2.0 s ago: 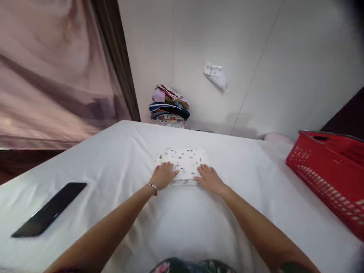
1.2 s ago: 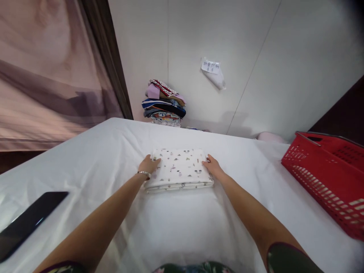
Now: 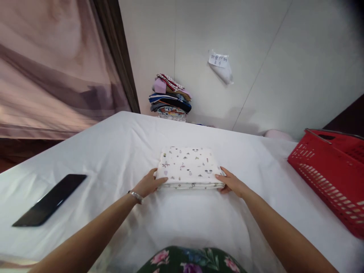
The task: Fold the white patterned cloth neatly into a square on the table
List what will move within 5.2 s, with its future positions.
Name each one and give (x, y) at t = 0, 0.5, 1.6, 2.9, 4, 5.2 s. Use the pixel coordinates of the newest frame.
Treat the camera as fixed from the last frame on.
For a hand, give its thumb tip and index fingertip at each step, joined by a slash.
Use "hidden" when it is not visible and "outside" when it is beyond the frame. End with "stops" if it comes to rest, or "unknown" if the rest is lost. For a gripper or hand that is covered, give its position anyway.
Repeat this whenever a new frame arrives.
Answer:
left hand: (167, 177)/(158, 170) (164, 180)/(154, 172) (175, 193)/(178, 187) (164, 156)/(158, 154) (161, 156)/(165, 155) (162, 152)/(162, 158)
right hand: (216, 175)/(221, 167) (219, 181)/(219, 168) (203, 191)/(199, 188) (194, 155)/(195, 150) (170, 157)/(170, 152) (168, 160)/(167, 154)

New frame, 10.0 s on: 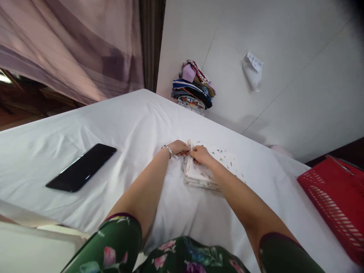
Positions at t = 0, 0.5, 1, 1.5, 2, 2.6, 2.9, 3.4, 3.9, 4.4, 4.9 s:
right hand: (189, 154)/(192, 155) (193, 154)/(193, 155) (193, 155)/(193, 155) (193, 154)/(193, 154) (194, 155)/(194, 155) (192, 154)/(193, 154) (194, 154)/(194, 154) (189, 157)/(193, 155) (196, 155)/(196, 153) (195, 155)/(196, 153) (199, 155)/(197, 153)

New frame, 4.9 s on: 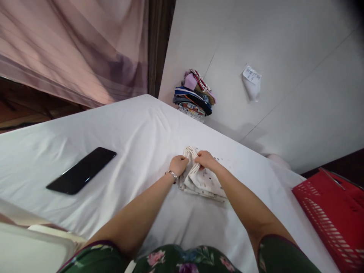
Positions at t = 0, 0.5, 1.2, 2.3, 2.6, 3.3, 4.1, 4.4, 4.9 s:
white patterned cloth: (206, 175) (206, 175) (206, 176) (208, 176) (206, 176) (207, 174) (214, 176) stops
left hand: (187, 160)/(187, 163) (189, 163)/(191, 165) (192, 164)/(187, 167) (189, 163)/(188, 165) (191, 164)/(191, 166) (193, 163)/(187, 169) (198, 169)/(189, 174) (196, 170)/(188, 174) (196, 172)/(187, 175)
right hand: (196, 163)/(195, 161) (192, 164)/(192, 164) (196, 162)/(195, 162) (197, 163)/(196, 164) (194, 164)/(195, 164) (214, 172)/(213, 164) (208, 169)/(208, 157) (197, 169)/(195, 160) (202, 185)/(199, 171)

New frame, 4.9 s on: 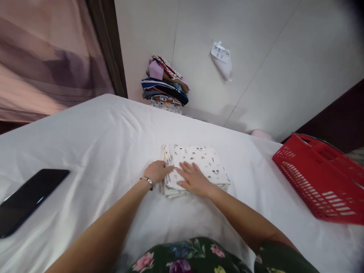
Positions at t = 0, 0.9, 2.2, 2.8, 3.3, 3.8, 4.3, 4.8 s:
white patterned cloth: (193, 169) (195, 167) (192, 168) (192, 170) (192, 158) (196, 158) stops
left hand: (174, 167)/(166, 173) (170, 187)/(174, 183) (176, 155)/(168, 146) (174, 149)/(167, 148) (176, 151)/(168, 140) (175, 175)/(178, 170) (183, 171)/(183, 169) (185, 181)/(186, 170)
right hand: (179, 179)/(177, 166) (228, 184)/(220, 176) (211, 156)/(211, 149) (214, 154)/(216, 150) (218, 155)/(221, 151) (225, 173)/(226, 165) (223, 176)/(222, 169) (224, 177)/(220, 168)

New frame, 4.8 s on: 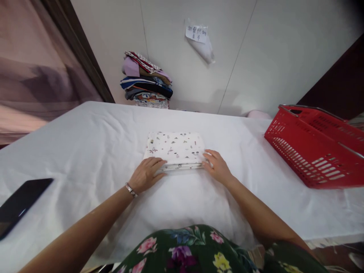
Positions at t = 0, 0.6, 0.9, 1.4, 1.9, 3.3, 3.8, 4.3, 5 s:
white patterned cloth: (175, 150) (175, 150) (175, 151) (176, 153) (183, 158) stops
left hand: (164, 173)/(166, 163) (158, 171)/(163, 164) (149, 156)/(142, 152) (154, 153)/(146, 151) (159, 161)/(151, 158) (152, 147)/(159, 142) (152, 145)/(156, 143) (153, 143)/(156, 143) (154, 146)/(156, 150)
right hand: (204, 163)/(201, 155) (207, 154)/(207, 150) (199, 151)/(201, 156) (199, 153)/(197, 152) (207, 156)/(207, 153) (163, 157)/(164, 148) (163, 160)/(159, 153) (163, 160)/(159, 153) (163, 160)/(162, 152)

